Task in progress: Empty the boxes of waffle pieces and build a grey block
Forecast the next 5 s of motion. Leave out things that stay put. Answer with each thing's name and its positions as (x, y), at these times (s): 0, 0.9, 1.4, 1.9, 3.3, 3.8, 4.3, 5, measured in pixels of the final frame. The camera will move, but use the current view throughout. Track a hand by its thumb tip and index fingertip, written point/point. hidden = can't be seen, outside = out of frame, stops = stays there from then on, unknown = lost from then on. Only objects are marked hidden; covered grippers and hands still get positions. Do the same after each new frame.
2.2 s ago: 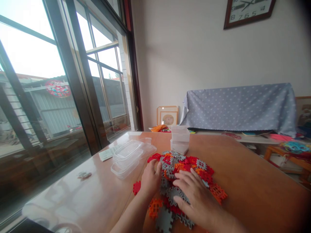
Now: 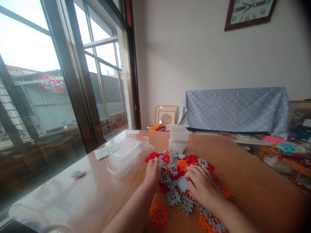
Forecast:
pile of red, orange and grey waffle pieces: (180, 178) (181, 171) (183, 169) (183, 169) (182, 168) (179, 171) (184, 173) (184, 170)
left hand: (158, 157)/(159, 163) (162, 161)/(162, 163) (168, 175)/(170, 169) (164, 184)/(169, 171) (160, 167)/(160, 162) (161, 165)/(159, 159) (170, 174)/(164, 162) (174, 184)/(165, 163)
right hand: (191, 183)/(186, 181) (180, 180)/(176, 177) (177, 193)/(175, 177) (185, 176)/(181, 176) (184, 185)/(178, 178) (188, 176)/(184, 168) (195, 189)/(200, 170) (202, 198)/(199, 174)

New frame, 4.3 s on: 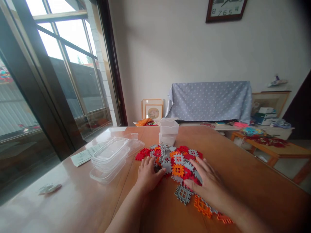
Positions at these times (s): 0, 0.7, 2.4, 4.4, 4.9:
pile of red, orange and grey waffle pieces: (177, 167) (177, 164) (176, 161) (180, 161) (181, 159)
left hand: (164, 170)/(156, 158) (168, 179)/(157, 159) (153, 172)/(152, 162) (157, 175)/(156, 165) (158, 172)/(162, 168)
right hand: (189, 180)/(192, 161) (195, 187)/(191, 166) (182, 172)/(176, 168) (172, 180)/(166, 172) (169, 183)/(166, 161)

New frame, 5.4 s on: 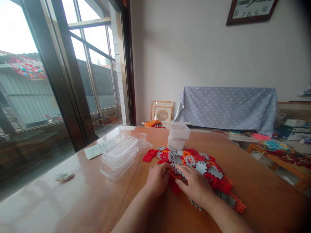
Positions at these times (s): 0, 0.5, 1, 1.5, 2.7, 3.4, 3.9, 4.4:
pile of red, orange and grey waffle pieces: (191, 167) (188, 168) (186, 170) (192, 170) stops
red waffle piece: (174, 183) (175, 185) (175, 185) (174, 183) hidden (181, 188) (179, 188) (181, 172)
left hand: (168, 172)/(172, 170) (168, 169)/(171, 165) (158, 169)/(162, 163) (165, 184)/(164, 174) (159, 162)/(159, 165) (160, 155)/(160, 150) (158, 151)/(168, 151) (165, 156)/(167, 152)
right hand: (180, 179)/(175, 166) (188, 167)/(185, 160) (202, 161)/(205, 148) (171, 189)/(171, 171) (205, 160)/(207, 148) (183, 171)/(185, 175) (179, 196)/(178, 185) (188, 170)/(191, 178)

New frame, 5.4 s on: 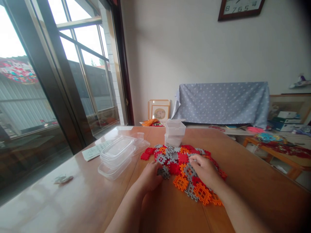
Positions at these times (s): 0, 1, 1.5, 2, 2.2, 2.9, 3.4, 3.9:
grey lattice waffle piece: (164, 172) (167, 178) (170, 188) (165, 187) stops
left hand: (159, 179)/(165, 173) (169, 168)/(169, 170) (164, 180)/(165, 170) (159, 171)/(158, 173) (157, 164)/(155, 170) (166, 170)/(162, 173) (161, 173)/(160, 174) (159, 175)/(161, 174)
right hand: (191, 161)/(190, 162) (174, 186)/(169, 172) (176, 196)/(180, 190) (168, 195)/(174, 191) (166, 191)/(171, 190) (172, 184)/(168, 169) (172, 191)/(167, 178) (172, 191)/(167, 176)

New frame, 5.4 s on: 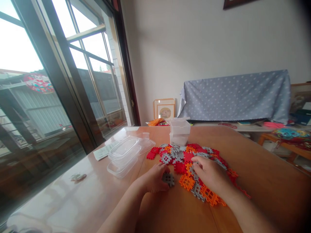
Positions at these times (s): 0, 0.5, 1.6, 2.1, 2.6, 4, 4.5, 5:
grey square waffle piece: hidden (197, 166) (187, 163) (177, 167) (170, 175) hidden hidden hidden
left hand: (166, 189)/(170, 175) (166, 190)/(170, 177) (173, 183)/(170, 168) (178, 179)/(174, 166) (165, 184)/(166, 173) (161, 165)/(165, 164) (165, 164)/(168, 164) (169, 167)/(170, 168)
right hand: (196, 165)/(191, 162) (195, 167)/(198, 163) (190, 161)/(193, 163) (180, 169)/(182, 172) (184, 163)/(184, 167) (188, 159)/(188, 164) (206, 154)/(204, 150) (202, 164)/(203, 152)

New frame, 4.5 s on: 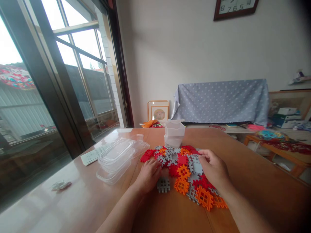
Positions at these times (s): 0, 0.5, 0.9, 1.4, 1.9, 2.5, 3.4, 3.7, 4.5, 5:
orange lattice waffle piece: (181, 186) (181, 186) (181, 186) (181, 186) (181, 186) (181, 186) (181, 186) (183, 181) (187, 173) (185, 175)
left hand: (161, 168)/(163, 168) (164, 171)/(165, 172) (165, 172)/(166, 172) (162, 172)/(164, 170) (158, 171)/(161, 171) (154, 171)/(158, 171) (156, 171)/(160, 169) (157, 171)/(161, 170) (158, 170)/(162, 169) (159, 168)/(162, 164)
right hand: (201, 157)/(199, 153) (197, 167)/(197, 155) (199, 164)/(195, 158) (201, 159)/(200, 152) (184, 176)/(181, 163) (186, 176)/(183, 175) (192, 204)/(186, 187) (189, 185)/(191, 187) (195, 164)/(195, 166) (190, 165)/(190, 169)

